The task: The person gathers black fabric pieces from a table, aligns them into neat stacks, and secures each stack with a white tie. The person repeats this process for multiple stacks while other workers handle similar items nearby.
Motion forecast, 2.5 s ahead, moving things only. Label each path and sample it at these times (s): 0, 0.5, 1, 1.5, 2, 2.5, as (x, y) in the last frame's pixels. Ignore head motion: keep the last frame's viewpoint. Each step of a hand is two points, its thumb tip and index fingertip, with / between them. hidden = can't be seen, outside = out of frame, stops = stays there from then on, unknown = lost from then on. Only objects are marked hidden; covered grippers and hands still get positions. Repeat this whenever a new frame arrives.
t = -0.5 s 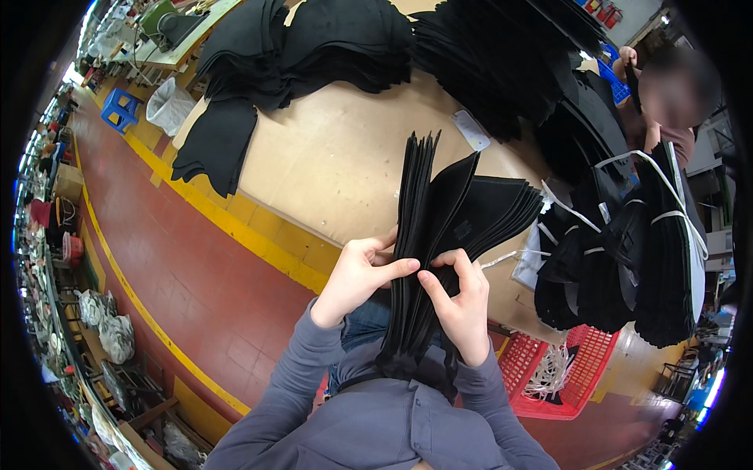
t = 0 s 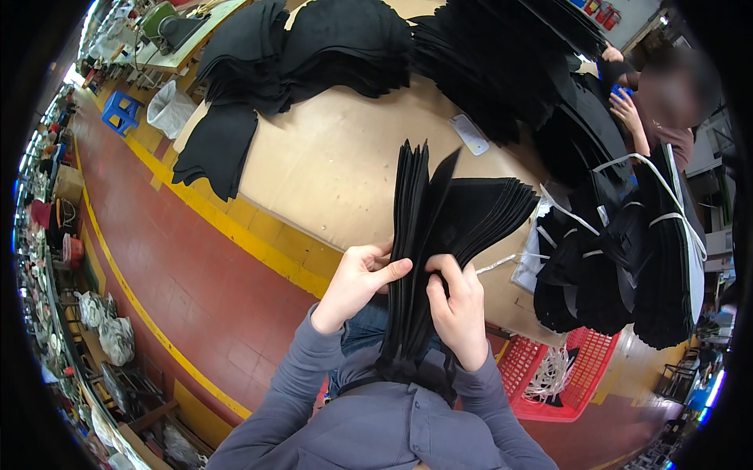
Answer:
thin stack of black fabric pieces: hidden hidden hidden (408, 247) (408, 250) (353, 209)
left hand: (411, 263)/(410, 242) (411, 269)/(412, 248) (411, 268)/(411, 245) (414, 278)/(412, 238) (413, 285)/(414, 242) (353, 203)/(344, 209)
right hand: (432, 275)/(435, 271) (416, 283)/(432, 274) (432, 282)/(432, 262) (423, 275)/(427, 273) (425, 281)/(433, 275) (434, 288)/(443, 277)

